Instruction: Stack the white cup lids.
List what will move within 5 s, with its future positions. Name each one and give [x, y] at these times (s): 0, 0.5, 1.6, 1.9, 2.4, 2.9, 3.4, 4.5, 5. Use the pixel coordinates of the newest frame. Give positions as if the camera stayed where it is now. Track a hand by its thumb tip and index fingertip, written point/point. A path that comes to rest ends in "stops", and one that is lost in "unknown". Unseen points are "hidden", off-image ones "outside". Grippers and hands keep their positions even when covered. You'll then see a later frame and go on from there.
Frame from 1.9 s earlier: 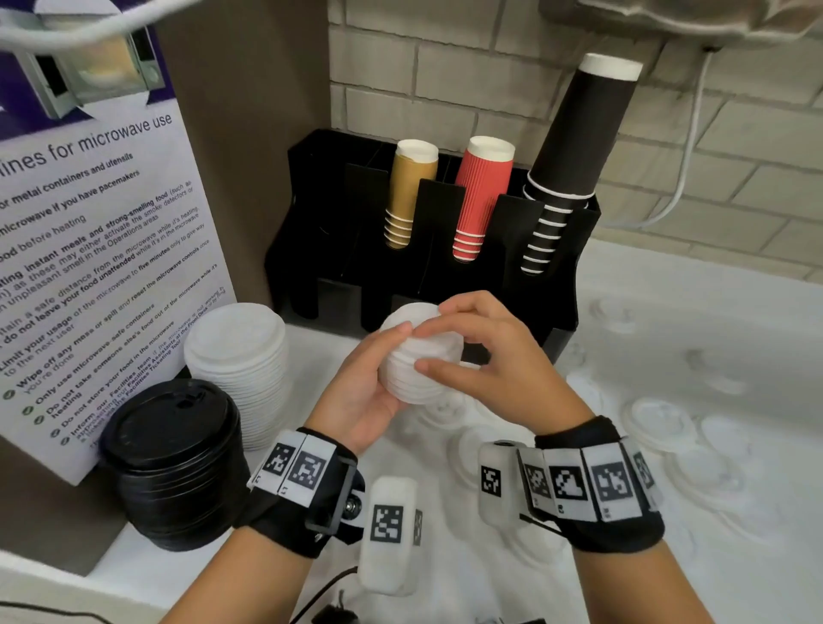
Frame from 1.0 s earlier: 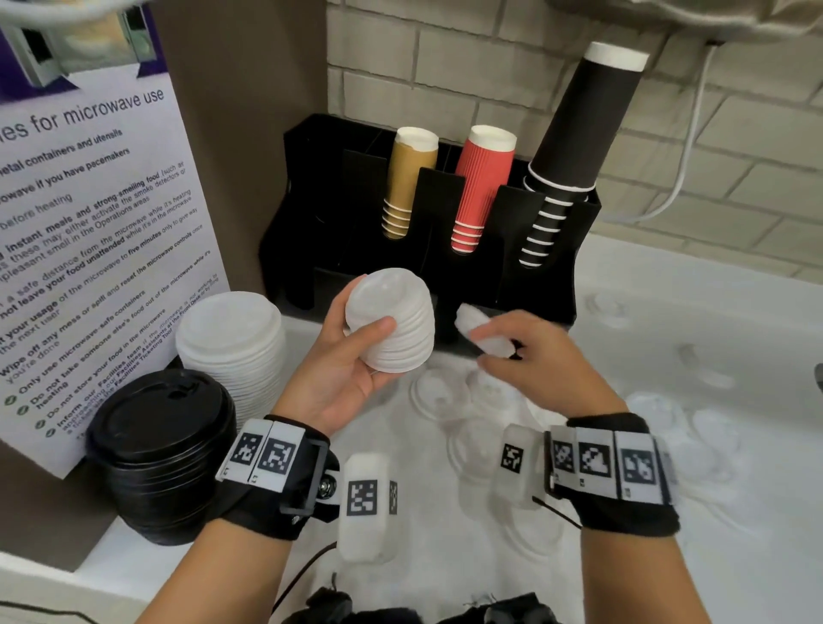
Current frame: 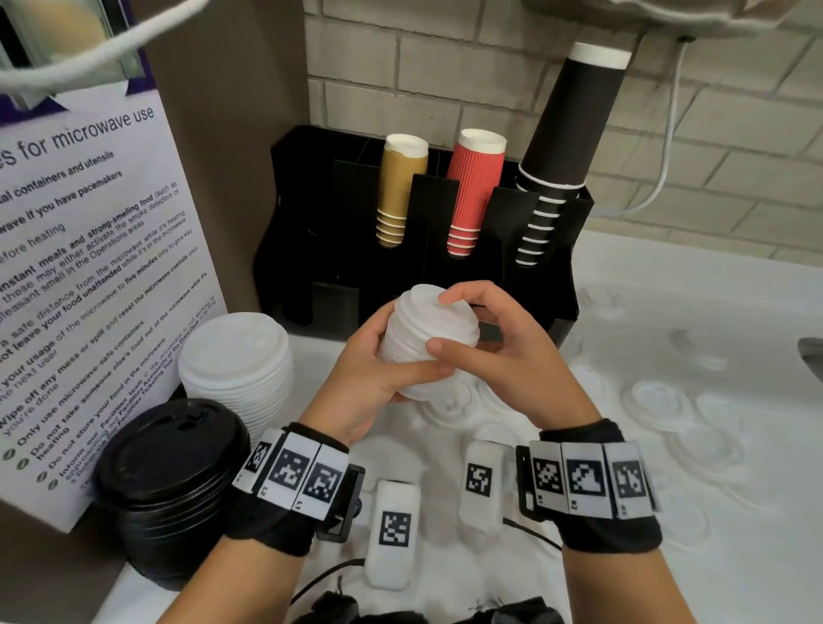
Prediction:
stack of small white lids: [426, 340] [420, 340] [426, 337] [438, 356] [439, 387] [431, 416] [432, 424] [432, 426] [440, 422]
small white cup lid: [451, 405] [451, 405] [483, 292] [456, 330] hidden hidden hidden hidden hidden
small white cup lid: [494, 437] [494, 437] [494, 437] [494, 437] [494, 437] [495, 442] [496, 446] [442, 396] [445, 402]
left hand: [455, 369]/[428, 295] [453, 353]/[416, 288] [452, 357]/[419, 290] [470, 377]/[439, 305] [402, 317]/[436, 349] [413, 339]/[422, 363] [460, 379]/[443, 353] [446, 455]/[412, 347] [447, 455]/[436, 376]
right hand: [429, 346]/[438, 306] [456, 305]/[439, 289] [488, 282]/[471, 255] [450, 334]/[439, 295] [433, 378]/[437, 333] [422, 420]/[424, 364] [486, 461]/[478, 410] [423, 410]/[420, 372] [432, 399]/[443, 369]

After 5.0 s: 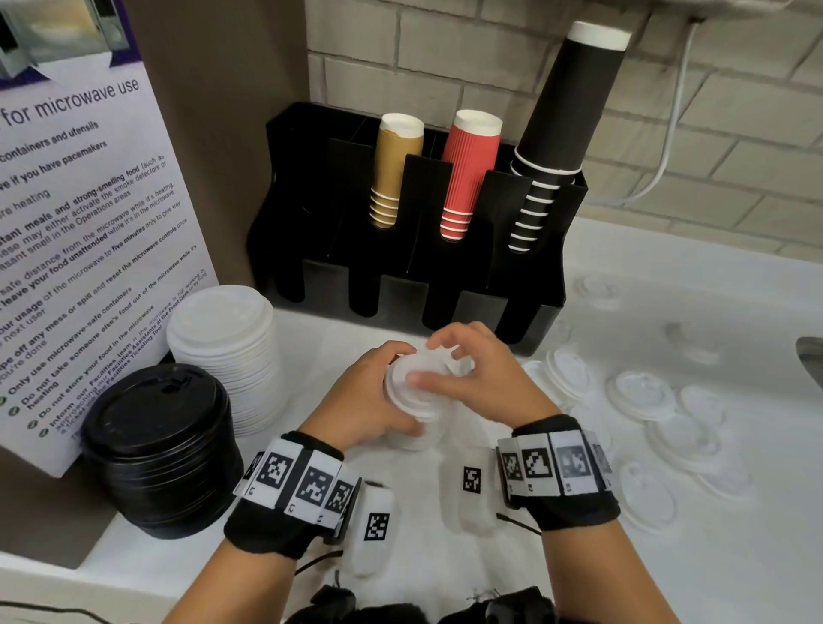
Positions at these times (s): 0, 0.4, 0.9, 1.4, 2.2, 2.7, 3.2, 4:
stack of small white lids: [418, 399] [421, 400] [420, 402] [417, 401] [421, 404] [442, 400] [445, 397] [442, 392]
small white cup lid: hidden [482, 382] [472, 364] [424, 380] hidden hidden hidden hidden
small white cup lid: hidden hidden hidden hidden [532, 466] [533, 450] [459, 386] [450, 384]
left hand: [424, 431]/[419, 355] [424, 433]/[417, 360] [425, 435]/[415, 361] [431, 433]/[418, 356] [439, 403]/[424, 353] [457, 407]/[439, 349] [462, 423]/[447, 358] [461, 425]/[441, 359]
right hand: [410, 376]/[423, 349] [466, 398]/[478, 385] [461, 376]/[471, 342] [417, 401]/[409, 362] [505, 477]/[511, 429] [516, 461]/[515, 408] [445, 383]/[449, 345] [431, 400]/[431, 336]

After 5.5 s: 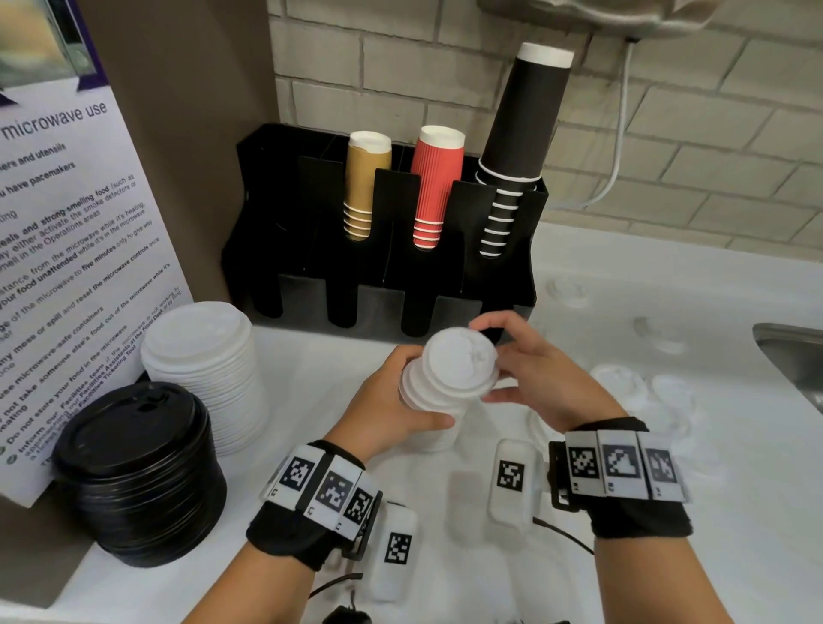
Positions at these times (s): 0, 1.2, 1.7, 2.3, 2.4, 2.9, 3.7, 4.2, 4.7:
small white cup lid: [459, 360] [435, 373] hidden hidden hidden hidden hidden hidden hidden
small white cup lid: [541, 369] [541, 369] [535, 371] [546, 353] [511, 351] [444, 377] [441, 377] hidden hidden
small white cup lid: [547, 427] hidden hidden hidden hidden hidden hidden [548, 430] [465, 369]
left hand: [453, 421]/[434, 354] [452, 418]/[432, 348] [451, 419]/[435, 356] [449, 420]/[433, 356] [449, 419]/[433, 357] [451, 425]/[416, 338] [460, 419]/[438, 352] [459, 415]/[440, 352] [463, 416]/[441, 346]
right hand: [490, 359]/[465, 331] [427, 404]/[423, 365] [526, 383]/[532, 356] [525, 352]/[529, 332] [507, 354]/[505, 324] [444, 387]/[434, 342] [444, 373]/[443, 341] [538, 450]/[527, 409] [458, 371]/[463, 340]

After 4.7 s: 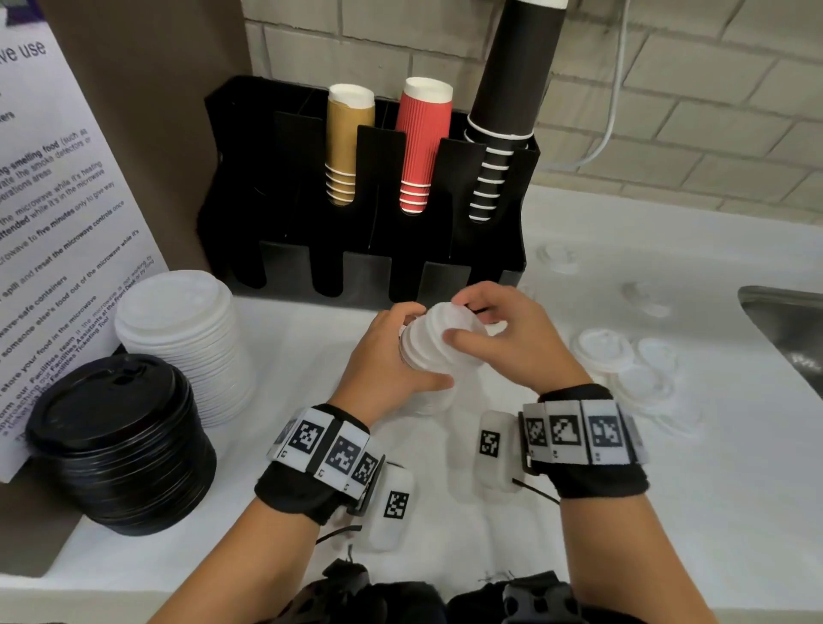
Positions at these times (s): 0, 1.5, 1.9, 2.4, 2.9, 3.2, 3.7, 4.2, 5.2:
stack of small white lids: [431, 363] [441, 364] [459, 367] [498, 371] [507, 356] stops
small white cup lid: hidden [599, 433] [566, 395] [524, 348] [529, 332] hidden hidden hidden hidden
small white cup lid: [523, 300] [523, 300] [523, 300] hidden hidden hidden [528, 307] [555, 285] [513, 322]
left hand: [452, 382]/[429, 312] [459, 374]/[452, 324] [476, 377]/[473, 325] [521, 386]/[483, 295] [521, 370]/[506, 309] [520, 363]/[511, 314] [529, 361]/[516, 313] [533, 363]/[518, 314] [532, 361]/[499, 296]
right hand: [446, 336]/[451, 305] [578, 441]/[597, 412] [548, 398]/[554, 364] [507, 351]/[505, 317] [504, 335]/[507, 306] [545, 303]/[538, 296] [519, 308]/[525, 304] [556, 270]/[557, 255] [507, 337]/[501, 303]

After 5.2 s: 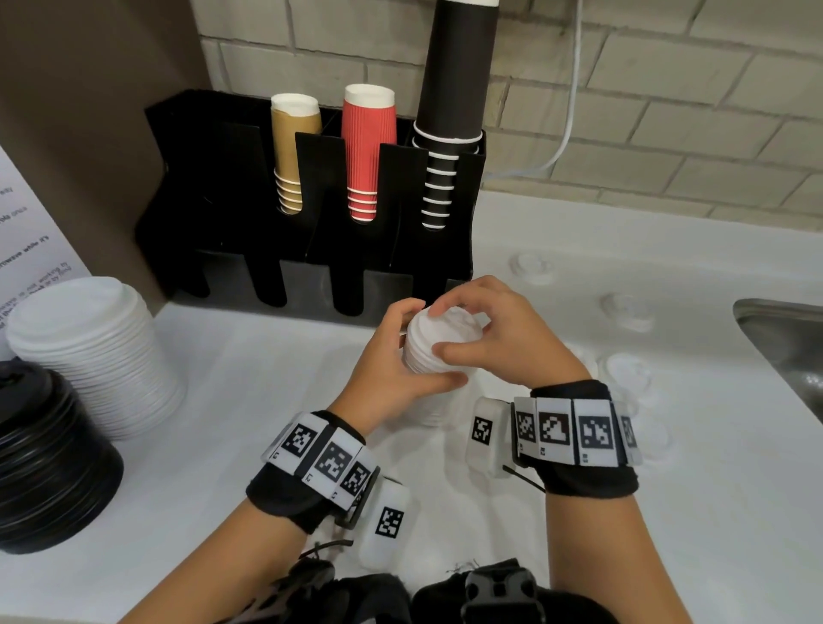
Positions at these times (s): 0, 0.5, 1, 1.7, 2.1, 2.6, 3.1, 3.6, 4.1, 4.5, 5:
small white cup lid: hidden [557, 356] [549, 359] [455, 326] [449, 332] hidden hidden hidden hidden hidden hidden
small white cup lid: hidden hidden hidden hidden hidden [575, 391] [584, 399] [474, 325] [449, 328] hidden hidden
small white cup lid: [652, 437] hidden hidden hidden hidden hidden hidden hidden hidden hidden [621, 424]
left hand: [463, 376]/[431, 305] [463, 375]/[440, 311] [466, 373]/[442, 298] [469, 377]/[421, 286] [468, 379]/[439, 291] [467, 374]/[444, 321] [468, 369]/[442, 317] [468, 370]/[424, 292] [466, 373]/[411, 286] [468, 372]/[443, 317] [471, 362]/[444, 318]
right hand: [432, 350]/[426, 313] [538, 374]/[547, 332] [551, 367]/[544, 334] [451, 343]/[447, 302] [446, 352]/[442, 309] [547, 382]/[566, 356] [591, 406]/[581, 371] [470, 332]/[465, 291] [443, 345]/[427, 309] [492, 323]/[515, 298] [620, 428]/[636, 404]

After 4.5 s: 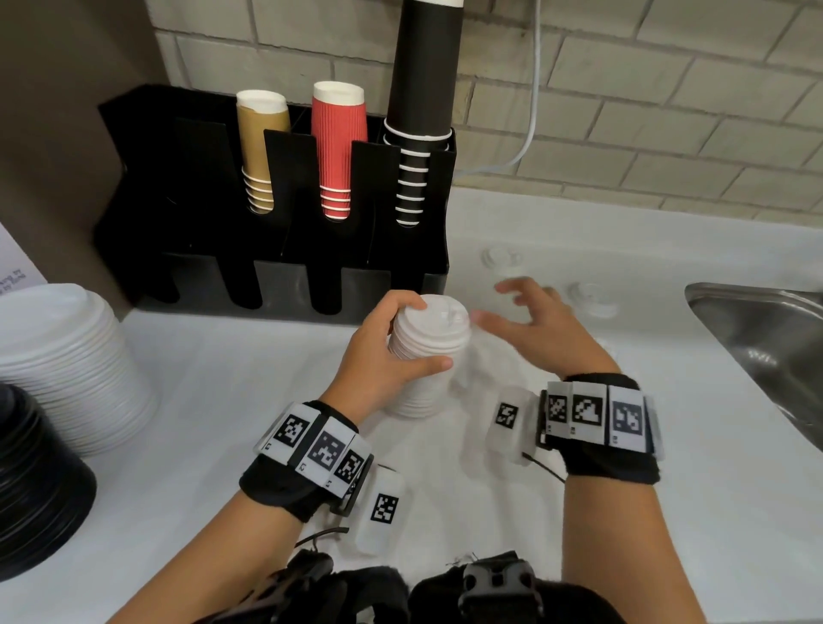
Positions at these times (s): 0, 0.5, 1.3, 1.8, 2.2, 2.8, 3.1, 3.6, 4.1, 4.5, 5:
small white cup lid: hidden [593, 403] [445, 315] [431, 319] hidden hidden hidden hidden hidden hidden hidden
small white cup lid: [595, 354] [595, 354] [595, 354] [595, 354] [578, 357] [559, 334] [457, 300] [437, 309] hidden hidden hidden
small white cup lid: [593, 299] [593, 299] [593, 299] [593, 299] [593, 299] [593, 299] [593, 299] [593, 299] [585, 297] [586, 298] [577, 305]
left hand: [450, 362]/[423, 310] [453, 353]/[424, 311] [457, 356]/[418, 294] [455, 354]/[424, 302] [456, 346]/[427, 309] [457, 349]/[429, 307] [459, 351]/[430, 304] [458, 352]/[418, 284] [463, 336]/[421, 289] [452, 324]/[423, 277] [457, 337]/[422, 304]
right hand: [471, 314]/[491, 289] [592, 407]/[605, 384] [438, 320]/[440, 288] [423, 333]/[427, 297] [561, 359]/[584, 340] [554, 330]/[563, 301] [457, 311]/[453, 268] [429, 331]/[421, 282] [553, 307]/[599, 290] [551, 320]/[596, 299] [551, 315]/[576, 305]

